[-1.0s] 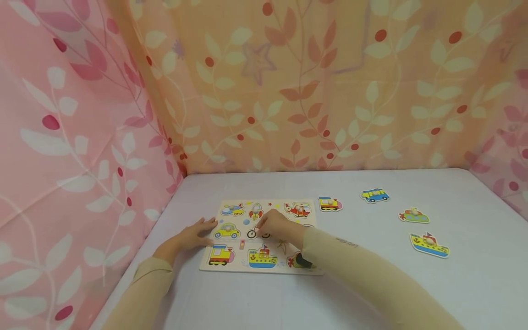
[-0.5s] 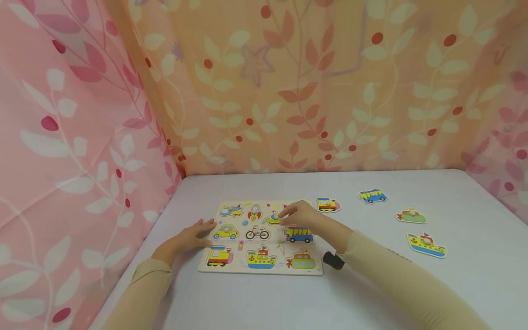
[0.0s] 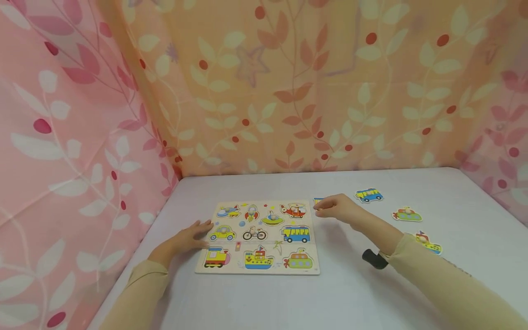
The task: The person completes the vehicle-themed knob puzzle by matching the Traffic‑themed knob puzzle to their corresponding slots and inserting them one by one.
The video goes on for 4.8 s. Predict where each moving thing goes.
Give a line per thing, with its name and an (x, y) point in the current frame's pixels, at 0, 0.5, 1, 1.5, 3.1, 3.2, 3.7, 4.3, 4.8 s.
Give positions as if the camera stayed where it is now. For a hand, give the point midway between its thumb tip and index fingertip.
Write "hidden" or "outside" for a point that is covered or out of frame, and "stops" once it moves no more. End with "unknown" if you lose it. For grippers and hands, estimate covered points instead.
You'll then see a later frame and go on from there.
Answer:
blue and yellow bus puzzle piece: (370, 195) (370, 195) (370, 195) (369, 195) (370, 197) (370, 198) (369, 202) (366, 210) (359, 213)
right hand: (314, 211) (341, 202) (355, 195) (366, 193) (373, 195) (373, 195) (372, 201) (369, 210) (360, 212)

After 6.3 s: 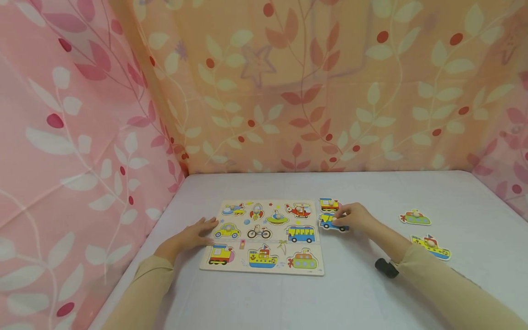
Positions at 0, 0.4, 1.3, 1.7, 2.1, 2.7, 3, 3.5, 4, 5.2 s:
blue and yellow bus puzzle piece: (334, 224) (325, 225) (305, 231) (302, 233) stops
right hand: (334, 223) (324, 225) (304, 231) (298, 233) (299, 234) (313, 226) (331, 222) (354, 222) (349, 211) (331, 205)

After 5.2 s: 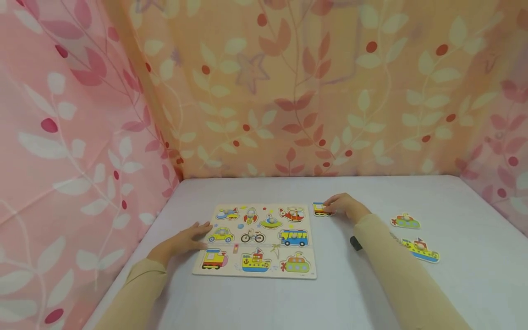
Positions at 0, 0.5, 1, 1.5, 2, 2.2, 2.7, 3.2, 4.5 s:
yellow and red train puzzle piece: (324, 209) (324, 209) (331, 208) (327, 212) (318, 217) (311, 220) (294, 227) (282, 231) (245, 249)
right hand: (324, 209) (325, 210) (332, 208) (327, 212) (317, 218) (310, 221) (294, 227) (281, 232) (241, 250)

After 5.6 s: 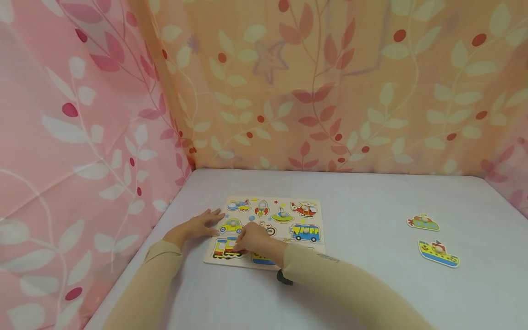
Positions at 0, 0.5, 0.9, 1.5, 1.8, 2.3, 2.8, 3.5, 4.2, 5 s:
yellow and red train puzzle piece: (236, 247) (227, 248) stops
right hand: (233, 249) (226, 250) (222, 253) (243, 239) (266, 233) (298, 233) (323, 228) (358, 227) (393, 238) (430, 245)

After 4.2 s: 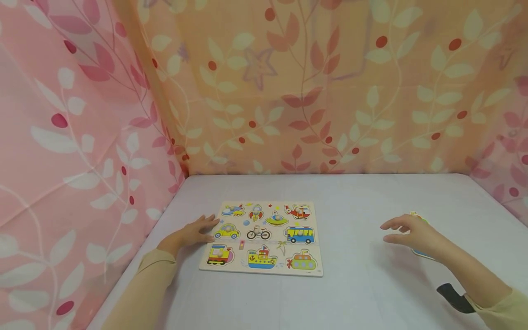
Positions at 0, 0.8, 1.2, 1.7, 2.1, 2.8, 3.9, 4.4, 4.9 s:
yellow and blue ship puzzle piece: (429, 248) (429, 248) (429, 249) (429, 249) (428, 249) (402, 238) (374, 228) (368, 225) (362, 224)
right hand: (384, 236) (420, 241) (425, 245) (428, 247) (426, 246) (401, 237) (373, 228) (366, 225) (359, 222)

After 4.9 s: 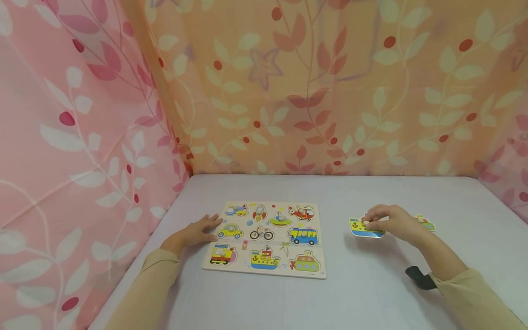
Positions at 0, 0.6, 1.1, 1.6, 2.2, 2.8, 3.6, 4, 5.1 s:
yellow and blue ship puzzle piece: (366, 226) (351, 227) (339, 228) (327, 231) (308, 237) (296, 244) (271, 258) (265, 258) (265, 259)
right hand: (363, 225) (347, 224) (336, 227) (323, 229) (307, 235) (293, 244) (270, 258) (261, 258) (329, 236)

